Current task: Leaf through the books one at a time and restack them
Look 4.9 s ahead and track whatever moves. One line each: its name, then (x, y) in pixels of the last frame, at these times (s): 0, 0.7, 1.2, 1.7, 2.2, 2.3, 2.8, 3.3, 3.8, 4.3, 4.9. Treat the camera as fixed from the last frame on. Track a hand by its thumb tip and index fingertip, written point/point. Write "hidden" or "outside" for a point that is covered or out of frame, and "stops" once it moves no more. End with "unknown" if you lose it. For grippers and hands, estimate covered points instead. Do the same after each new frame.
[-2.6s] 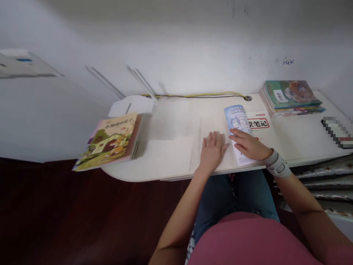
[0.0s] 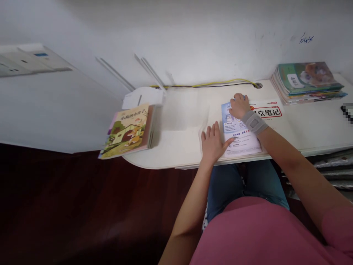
clear plastic book cover: (215, 128) (215, 127) (215, 129) (214, 130) (213, 129) (212, 129) (209, 131) (209, 132) (201, 133) (233, 125) hidden
left hand: (233, 139)/(217, 122) (227, 141)/(223, 127) (229, 138)/(225, 125) (230, 141)/(229, 134) (218, 138)/(211, 126) (213, 137)/(207, 126) (207, 137)/(201, 127) (209, 137)/(204, 128) (195, 142)/(194, 143) (224, 128)/(220, 108) (244, 118)/(234, 109)
right hand: (230, 108)/(231, 104) (233, 108)/(233, 99) (238, 125)/(236, 113) (237, 128)/(235, 114) (237, 131)/(235, 113) (236, 133)/(235, 115) (234, 130)/(237, 114) (231, 134)/(233, 118) (239, 162)/(240, 145) (263, 149)/(255, 144) (283, 126)/(285, 119)

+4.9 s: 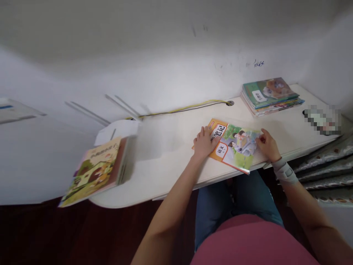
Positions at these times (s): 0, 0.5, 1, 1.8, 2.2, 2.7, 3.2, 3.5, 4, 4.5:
orange Chinese workbook: (232, 145) (230, 145) (227, 139) (224, 142) (223, 143) (222, 141) (227, 140) (224, 143) (223, 143) (222, 142)
left hand: (219, 136)/(209, 128) (212, 118)/(212, 119) (196, 125)/(195, 124) (224, 128)/(217, 125) (226, 130)/(217, 123) (218, 130)/(214, 123) (211, 132)/(205, 126) (201, 133)/(195, 130) (196, 128)/(188, 121) (196, 129)/(195, 128)
right hand: (255, 138)/(258, 130) (256, 129)/(256, 131) (241, 120)/(240, 118) (244, 118)/(241, 113) (231, 119)/(231, 113) (219, 131)/(220, 124) (230, 130)/(228, 123) (234, 126)/(231, 123) (235, 124)/(234, 123) (236, 122)/(234, 120)

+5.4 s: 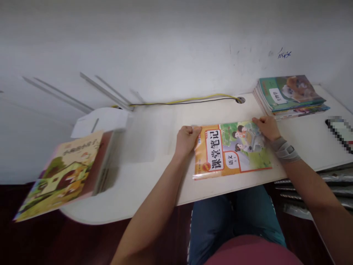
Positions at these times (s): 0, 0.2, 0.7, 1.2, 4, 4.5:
orange Chinese workbook: (231, 149) (231, 150) (232, 149) (233, 151) (293, 87) (293, 89)
right hand: (252, 118)/(259, 127) (252, 121)/(256, 128) (247, 127)/(246, 124) (246, 135)/(249, 122) (253, 126)/(250, 125) (255, 124)/(250, 125)

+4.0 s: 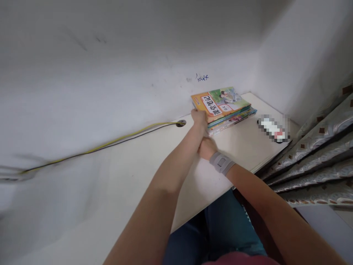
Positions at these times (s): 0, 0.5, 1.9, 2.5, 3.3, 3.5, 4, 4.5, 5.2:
orange Chinese workbook: (220, 102) (215, 108) stops
clear plastic book cover: hidden hidden outside (98, 235) (125, 225) (117, 232) (125, 229) outside (37, 256)
left hand: (204, 112)/(197, 104) (150, 166)/(154, 160) (45, 223)/(56, 227) (90, 249)/(102, 242) (88, 257)/(97, 248) (86, 258)/(95, 248) (84, 261)/(91, 252) (79, 262)/(91, 252) (152, 229)/(127, 218)
right hand: (198, 147)/(197, 146) (198, 145)/(195, 147) (148, 207)/(137, 185) (179, 222)/(170, 202) (212, 180)/(200, 177) (212, 180)/(196, 177) (214, 185)/(203, 181) (166, 243)/(155, 221) (168, 199)/(165, 185)

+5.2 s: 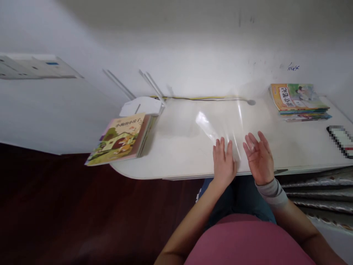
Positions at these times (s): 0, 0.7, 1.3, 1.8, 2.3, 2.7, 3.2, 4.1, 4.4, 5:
clear plastic book cover: (226, 129) (237, 145) (242, 145) (240, 153) (240, 144) (230, 142) (232, 142) (261, 139) (262, 138) (264, 141)
yellow picture book: (119, 138) (119, 138) (118, 141) (210, 122) (215, 142) (214, 143) (214, 138) (226, 141) (227, 141) (227, 145)
left hand: (231, 158)/(229, 142) (224, 170)/(220, 154) (134, 147)/(130, 142) (191, 133)/(190, 123) (201, 145)/(201, 138) (202, 152)/(197, 146) (212, 149)/(207, 130) (250, 156)/(251, 148) (251, 157)/(252, 149) (253, 160)/(255, 152)
right hand: (261, 142)/(259, 133) (271, 155)/(271, 146) (270, 156)/(270, 150) (259, 155)/(259, 146) (260, 155)/(260, 147) (229, 166)/(231, 151) (227, 167)/(228, 152) (258, 161)/(260, 148) (258, 162)/(261, 146) (257, 161)/(265, 145)

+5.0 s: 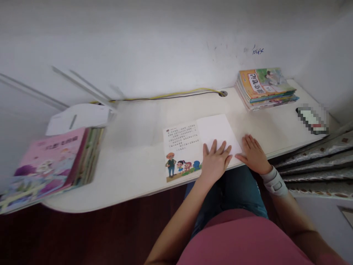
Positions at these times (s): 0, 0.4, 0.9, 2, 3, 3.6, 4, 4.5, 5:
clear plastic book cover: (236, 135) (239, 135) (242, 135) (168, 145) (172, 141) (174, 141) (174, 140) (171, 143) (172, 148)
yellow picture book: (199, 146) (203, 143) (208, 140) (208, 138) (212, 136) (214, 136) (216, 136) stops
left hand: (231, 156)/(232, 147) (232, 155)/(234, 147) (233, 153)/(234, 142) (182, 152)/(174, 143) (184, 153)/(181, 147) (183, 152)/(184, 147) (183, 153)/(182, 147) (182, 153)/(183, 146) (178, 155)/(171, 149)

